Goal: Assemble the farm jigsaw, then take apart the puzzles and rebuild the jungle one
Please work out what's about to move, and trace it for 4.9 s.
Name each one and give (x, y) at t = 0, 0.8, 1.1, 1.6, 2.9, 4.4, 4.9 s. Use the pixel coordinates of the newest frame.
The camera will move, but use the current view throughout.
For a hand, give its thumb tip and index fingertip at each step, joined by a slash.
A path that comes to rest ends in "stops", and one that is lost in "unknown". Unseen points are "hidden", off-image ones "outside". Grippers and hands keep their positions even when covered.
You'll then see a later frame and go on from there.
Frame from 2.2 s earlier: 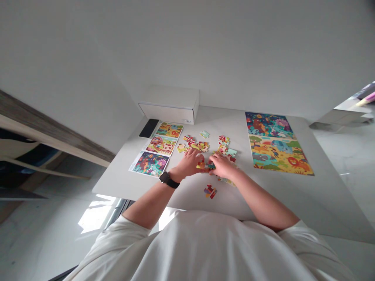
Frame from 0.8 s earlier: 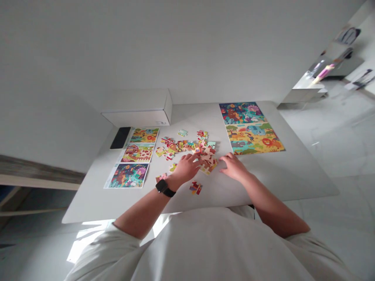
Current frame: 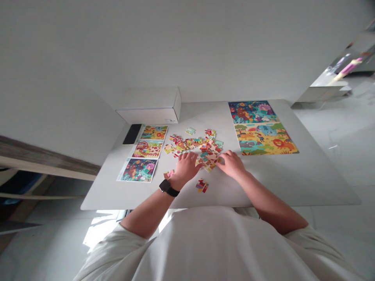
left hand: (202, 164)/(200, 158) (209, 170)/(208, 163) (209, 168)/(211, 166) (208, 176)/(206, 166) (186, 163)/(184, 154) (190, 151)/(190, 141) (183, 161)/(182, 150)
right hand: (218, 162)/(219, 158) (221, 163)/(217, 156) (222, 154)/(219, 148) (214, 163)/(210, 157) (214, 162)/(212, 159) (214, 151)/(216, 142) (216, 147)/(218, 145)

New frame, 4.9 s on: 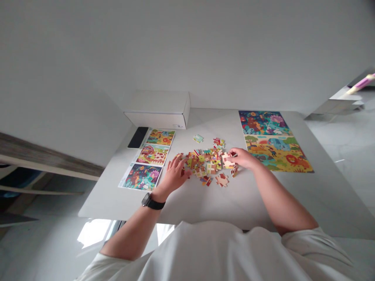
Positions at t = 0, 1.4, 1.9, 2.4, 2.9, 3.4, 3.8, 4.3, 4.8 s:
pale green jigsaw piece: (199, 138) (197, 143) (186, 151) (194, 164) (194, 164) hidden hidden hidden hidden
left hand: (189, 170)/(189, 158) (197, 148)/(196, 140) (187, 153)/(186, 149) (190, 169)/(191, 157) (193, 172)/(194, 159) (204, 180)/(200, 161) (191, 176)/(190, 162) (195, 169)/(193, 153) (205, 171)/(206, 151)
right hand: (225, 159)/(228, 157) (216, 146)/(218, 143) (231, 174)/(232, 166) (219, 162)/(220, 156) (226, 181)/(226, 178) (228, 186)/(229, 181) (215, 165)/(217, 160) (209, 173)/(207, 155) (208, 173)/(207, 154)

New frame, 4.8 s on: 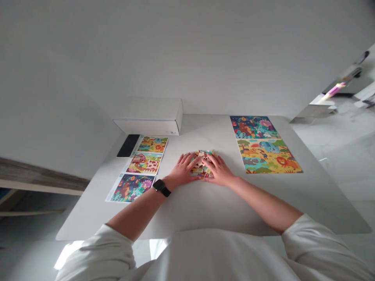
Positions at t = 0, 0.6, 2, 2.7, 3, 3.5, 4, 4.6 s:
farm jigsaw pieces: (202, 165) (206, 129) stops
yellow jungle animal jigsaw: (269, 156) (269, 156) (252, 161) (202, 178) (201, 177) (206, 179) (207, 181) (209, 186)
left hand: (201, 178)/(200, 157) (204, 138)/(204, 126) (208, 177)/(212, 168) (182, 171)/(183, 161) (184, 167)/(183, 153) (189, 164)/(189, 155) (189, 162)/(190, 154) (188, 174)/(191, 170)
right hand: (204, 179)/(202, 160) (206, 141)/(206, 127) (256, 167)/(257, 161) (222, 163)/(219, 156) (216, 164)/(214, 153) (221, 161)/(220, 156) (224, 160)/(222, 157) (224, 166)/(221, 164)

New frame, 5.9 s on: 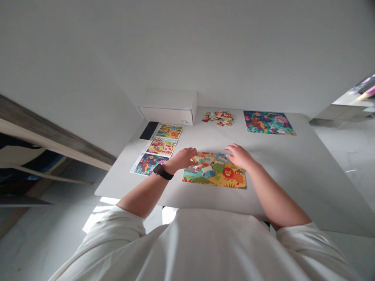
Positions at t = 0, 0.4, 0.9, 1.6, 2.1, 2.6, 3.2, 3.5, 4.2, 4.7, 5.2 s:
yellow jungle animal jigsaw: (215, 170) (215, 171) (215, 170) (214, 172) (214, 172) (213, 168) (215, 165) (214, 163) (216, 166) (217, 168) (219, 164)
left hand: (195, 163)/(196, 157) (204, 160)/(203, 156) (200, 156)/(200, 150) (198, 159)/(197, 154) (197, 155)/(198, 154) (197, 147)/(199, 146) (193, 143)/(194, 141) (198, 143)/(197, 139) (194, 150)/(197, 145) (191, 156)/(194, 153) (189, 160)/(192, 152)
right hand: (227, 156)/(224, 152) (246, 172)/(242, 163) (236, 168)/(234, 166) (223, 160)/(224, 157) (223, 160)/(222, 158) (225, 151)/(225, 152) (222, 146)/(220, 146) (207, 154)/(207, 152) (223, 154)/(221, 151) (218, 156)/(220, 155) (228, 147)/(227, 147)

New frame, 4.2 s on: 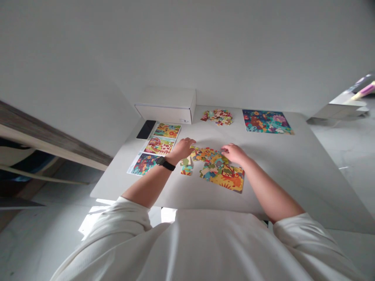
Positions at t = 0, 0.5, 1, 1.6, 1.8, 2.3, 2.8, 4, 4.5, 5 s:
yellow jungle animal jigsaw: (215, 165) (216, 167) (218, 163) (222, 162) (223, 163) (220, 164) (218, 164) (220, 163) (219, 164) (222, 162)
left hand: (193, 150)/(196, 144) (190, 155)/(193, 152) (188, 159)/(191, 152) (202, 152)/(207, 152) (206, 161)/(212, 156) (213, 172)/(218, 163) (188, 172)/(188, 157) (184, 173)/(190, 167) (187, 181)/(189, 172) (217, 164)/(218, 148)
right hand: (222, 153)/(220, 151) (217, 156)/(219, 155) (227, 147)/(227, 146) (226, 143)/(227, 144) (224, 145)/(224, 143) (217, 142)/(220, 141) (236, 160)/(238, 156) (239, 156)/(239, 153) (238, 184)/(239, 173) (240, 165)/(240, 162)

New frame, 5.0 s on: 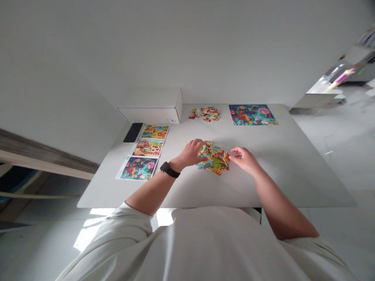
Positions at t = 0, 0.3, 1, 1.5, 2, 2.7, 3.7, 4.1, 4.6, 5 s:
yellow jungle animal jigsaw: (212, 158) (210, 156) (208, 152) (208, 153) (208, 150) (209, 152) (208, 158) (208, 158) (207, 154) (208, 154)
left hand: (206, 160)/(207, 144) (205, 168)/(208, 150) (210, 163)/(214, 158) (202, 161)/(205, 153) (203, 162)/(208, 155) (203, 170)/(205, 167) (200, 180)/(199, 163) (195, 169)/(193, 155) (189, 157)/(186, 155) (188, 152)/(184, 148)
right hand: (229, 158)/(229, 155) (217, 172)/(215, 162) (223, 158)/(219, 154) (216, 160)/(211, 152) (214, 164)/(211, 159) (217, 170)/(215, 170) (206, 165)/(205, 160) (201, 159)/(201, 159) (195, 160)/(196, 159) (196, 158)/(197, 158)

